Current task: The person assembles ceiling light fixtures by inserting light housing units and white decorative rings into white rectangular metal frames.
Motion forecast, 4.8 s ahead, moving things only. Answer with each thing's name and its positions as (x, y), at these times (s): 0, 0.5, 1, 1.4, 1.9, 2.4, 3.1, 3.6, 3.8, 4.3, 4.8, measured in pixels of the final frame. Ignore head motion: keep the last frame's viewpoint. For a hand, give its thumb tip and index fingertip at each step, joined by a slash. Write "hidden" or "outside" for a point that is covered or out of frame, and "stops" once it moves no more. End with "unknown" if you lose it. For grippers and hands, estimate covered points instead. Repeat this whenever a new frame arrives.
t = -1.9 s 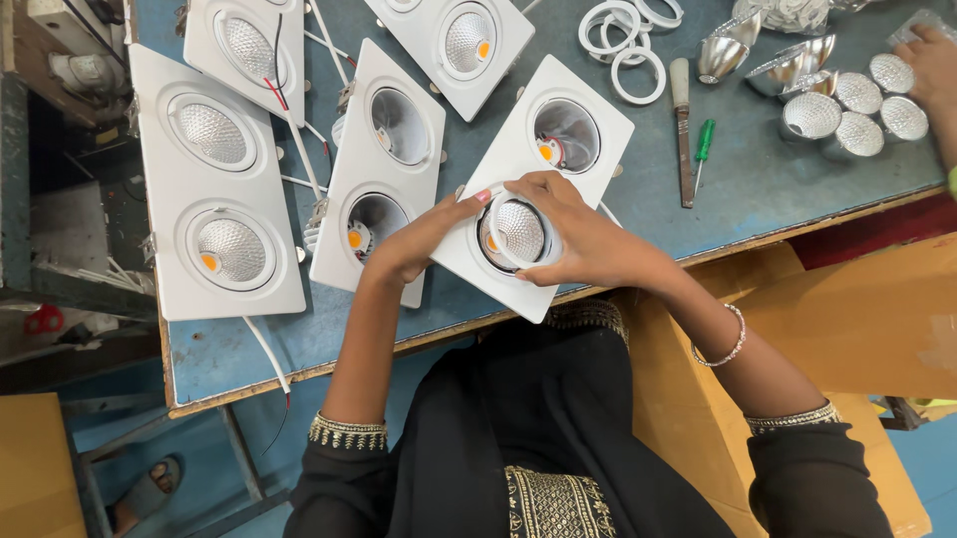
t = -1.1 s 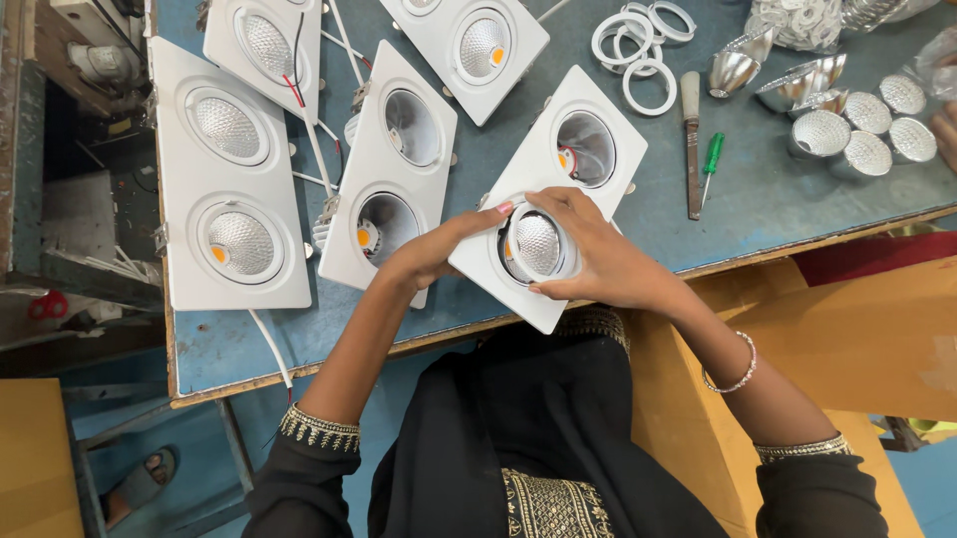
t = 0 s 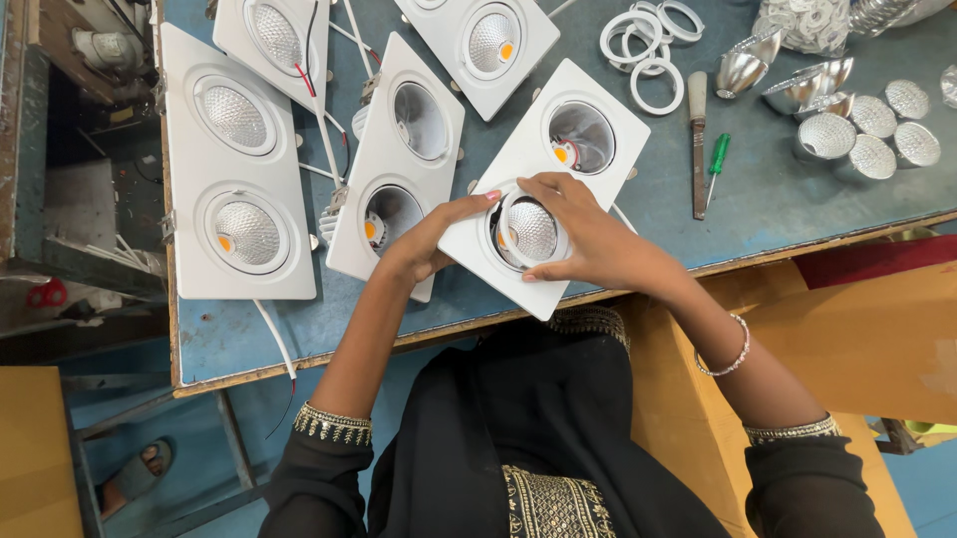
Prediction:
white rectangular twin-light fixture frame: (547, 187) (548, 186) (549, 186) (550, 186) (549, 188) (548, 187) (550, 186) (551, 190) (551, 190) (565, 206) (560, 210)
left hand: (489, 197)/(497, 216) (489, 197)/(497, 218) (488, 198)/(496, 218) (489, 198)/(495, 218) (491, 199)/(498, 216) (491, 197)/(499, 217) (493, 196)/(502, 215) (493, 201)/(508, 220) (494, 199)/(509, 218) (531, 219)/(519, 213) (483, 162)/(524, 192)
right hand: (529, 284)/(523, 182) (542, 242)/(528, 203) (535, 259)/(516, 211) (534, 262)/(517, 211) (537, 289)/(511, 191) (529, 283)/(519, 189) (527, 279)/(518, 189) (519, 285)/(519, 193) (519, 286)/(521, 194) (501, 285)/(545, 205) (507, 267)/(553, 177)

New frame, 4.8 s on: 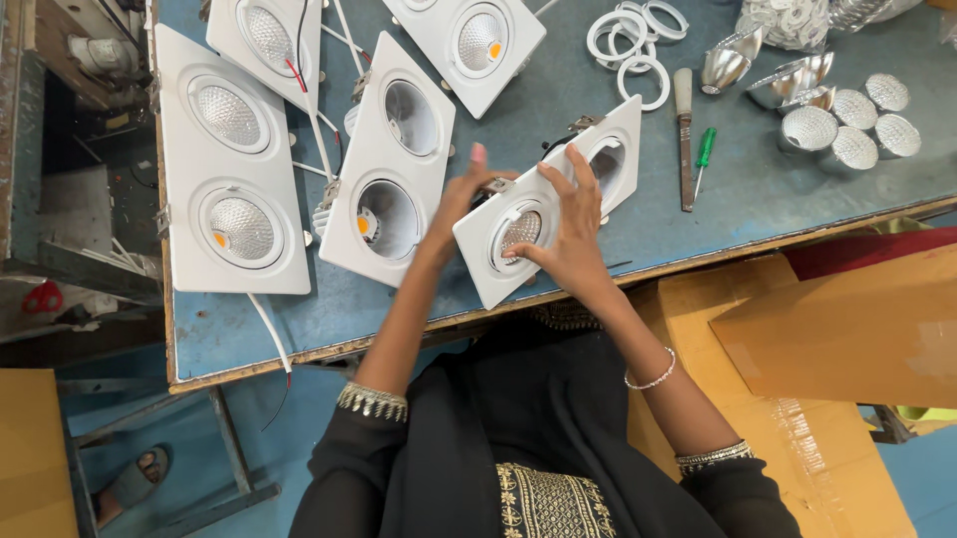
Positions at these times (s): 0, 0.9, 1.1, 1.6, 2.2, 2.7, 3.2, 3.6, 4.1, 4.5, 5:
left hand: (474, 155)/(516, 185) (473, 153)/(509, 204) (472, 153)/(510, 202) (478, 152)/(511, 197) (477, 152)/(516, 195) (478, 152)/(508, 199) (481, 152)/(512, 198) (484, 158)/(512, 182) (481, 148)/(513, 199) (448, 187)/(479, 166) (509, 244)/(485, 198)
right hand: (501, 258)/(543, 167) (491, 277)/(541, 161) (489, 276)/(543, 164) (498, 265)/(539, 162) (510, 247)/(533, 162) (492, 277)/(529, 161) (487, 270)/(532, 166) (555, 223)/(540, 151) (545, 218)/(543, 163) (639, 142)/(681, 98) (623, 178)/(650, 146)

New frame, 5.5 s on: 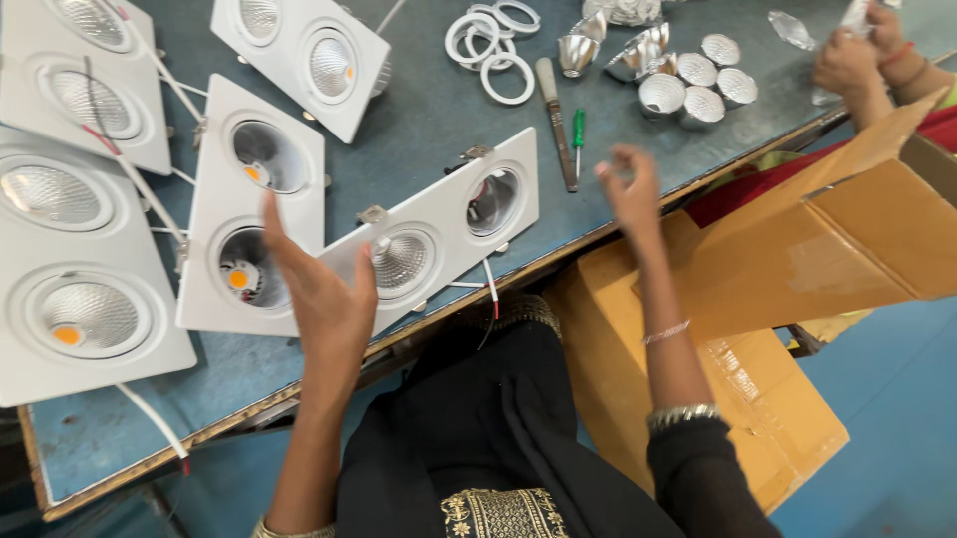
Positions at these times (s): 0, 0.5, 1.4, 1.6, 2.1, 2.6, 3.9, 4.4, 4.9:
white rectangular twin-light fixture frame: (441, 232) (445, 234) (423, 220) (424, 216) (424, 213) (431, 223) (440, 230) stops
white plastic ring: (399, 262) (399, 268) (372, 251) (369, 246) (370, 244) (381, 256) (394, 263) stops
silver reflector cup: (661, 94) (661, 94) (667, 91) (604, 131) (489, 182) (498, 238) (497, 246) stops
left hand: (365, 248)/(280, 198) (500, 130)/(473, 166) (476, 151)/(448, 163) (474, 148)/(447, 163) (475, 141)/(451, 164) (490, 157)/(461, 174) (496, 172)/(458, 166) stops
right hand: (600, 171)/(616, 155) (633, 111)/(659, 73) (642, 100)/(685, 69) (591, 162)/(625, 108) (470, 211)/(497, 143) (495, 219)/(477, 181) (481, 254)/(469, 191) (480, 255)/(463, 198) (480, 257)/(469, 200)

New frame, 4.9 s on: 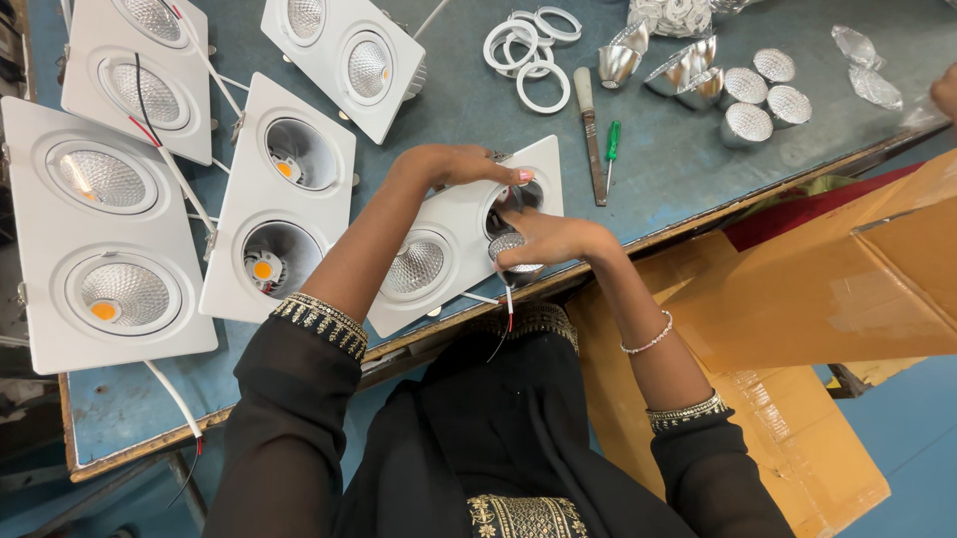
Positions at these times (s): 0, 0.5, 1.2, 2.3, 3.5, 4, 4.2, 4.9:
white rectangular twin-light fixture frame: (462, 236) (462, 236) (460, 234) (461, 234) (449, 222) (450, 217) (450, 218) (451, 196)
white plastic ring: (416, 265) (416, 266) (414, 264) (414, 263) (400, 246) (396, 243) (397, 243) (401, 220)
silver reflector cup: (514, 257) (516, 257) (514, 255) (515, 255) (512, 197) (503, 189) (502, 188) (501, 167)
left hand: (522, 183)/(488, 171) (521, 182)/(487, 170) (521, 180)/(489, 174) (523, 182)/(493, 180) (511, 156)/(493, 175) (507, 149)/(484, 170) (508, 149)/(485, 171) (505, 125)/(490, 141)
right hand: (498, 267)/(494, 207) (502, 267)/(494, 201) (501, 268)/(499, 201) (500, 270)/(501, 213) (489, 220)/(532, 163) (481, 219)/(509, 167) (484, 221)/(503, 164) (497, 204)/(495, 141)

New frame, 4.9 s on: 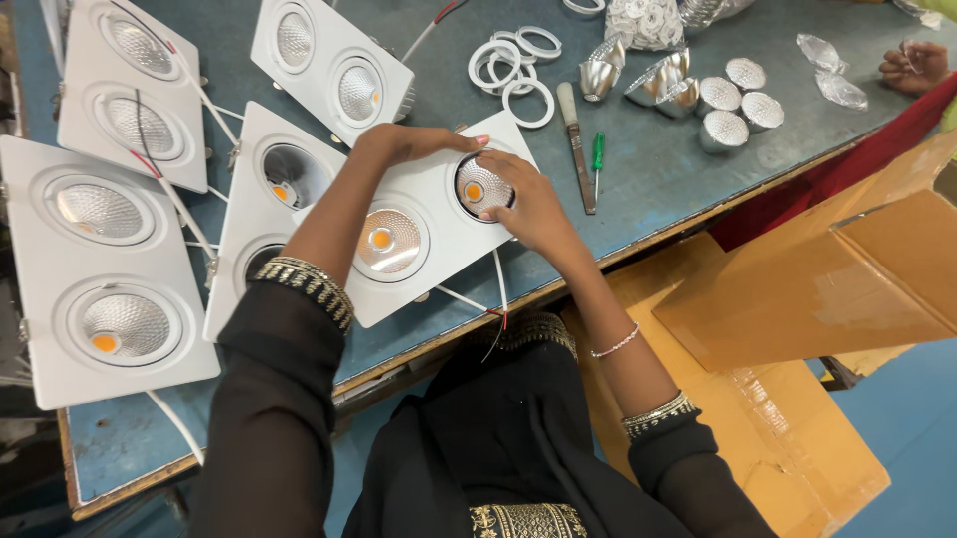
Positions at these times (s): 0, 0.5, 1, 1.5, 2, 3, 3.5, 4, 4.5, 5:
white rectangular twin-light fixture frame: (437, 215) (431, 209) (434, 220) (482, 256) (490, 252) (479, 251) (467, 251) stops
white plastic ring: (389, 242) (389, 237) (387, 246) (458, 298) (464, 296) (452, 294) (442, 296) stops
silver reflector cup: (484, 185) (480, 183) (483, 188) (517, 207) (521, 205) (512, 197) (498, 196) stops
left hand: (486, 145)/(472, 161) (477, 136)/(472, 157) (481, 143)/(474, 167) (499, 165)/(517, 196) (498, 156)/(519, 187) (479, 166)/(496, 193) (459, 168)/(487, 186) (459, 165)/(485, 183) stops
right hand: (483, 220)/(477, 160) (487, 208)/(477, 164) (517, 173)/(515, 168) (541, 174)/(532, 179) (544, 171)/(534, 170) (518, 218)/(509, 182) (502, 230)/(490, 177) (524, 109)/(539, 82) (506, 124)/(534, 77) (508, 130)/(537, 85)

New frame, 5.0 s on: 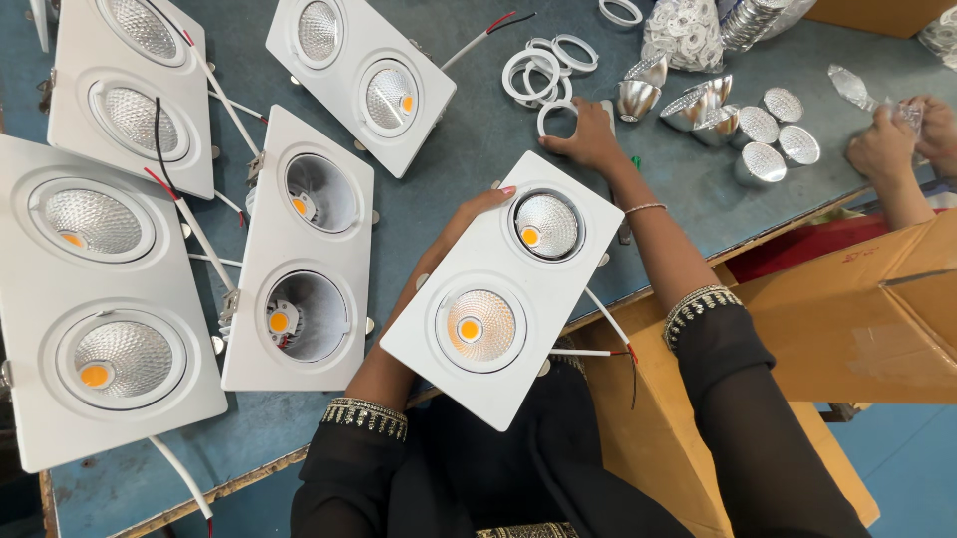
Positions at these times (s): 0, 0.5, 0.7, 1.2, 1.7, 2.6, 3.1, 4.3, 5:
white rectangular twin-light fixture frame: (513, 276) (515, 281) (517, 280) (516, 280) (517, 281) (518, 282) (515, 279) (539, 289) (534, 282)
white plastic ring: (480, 327) (486, 331) (488, 329) (490, 329) (490, 331) (491, 331) (488, 328) (516, 344) (513, 333)
silver reflector cup: (547, 224) (552, 227) (554, 227) (554, 226) (554, 226) (556, 227) (555, 224) (573, 242) (565, 235)
white plastic ring: (559, 123) (583, 190) (568, 219) (563, 222) (558, 223) (560, 226) (557, 224) (576, 245) (567, 234)
left hand: (509, 189)/(530, 210) (514, 193)/(539, 212) (515, 195)/(539, 216) (515, 195)/(537, 217) (515, 195)/(537, 217) (516, 196)/(539, 216) (488, 176)/(550, 191) (545, 204)/(570, 218) (572, 215)/(518, 213)
right hand: (544, 145)/(577, 100) (585, 237)/(606, 121) (561, 260)/(585, 145) (553, 264)/(578, 157) (550, 262)/(569, 183) (547, 260)/(563, 196) (542, 255)/(560, 192) (567, 280)/(580, 209) (564, 270)/(583, 202)

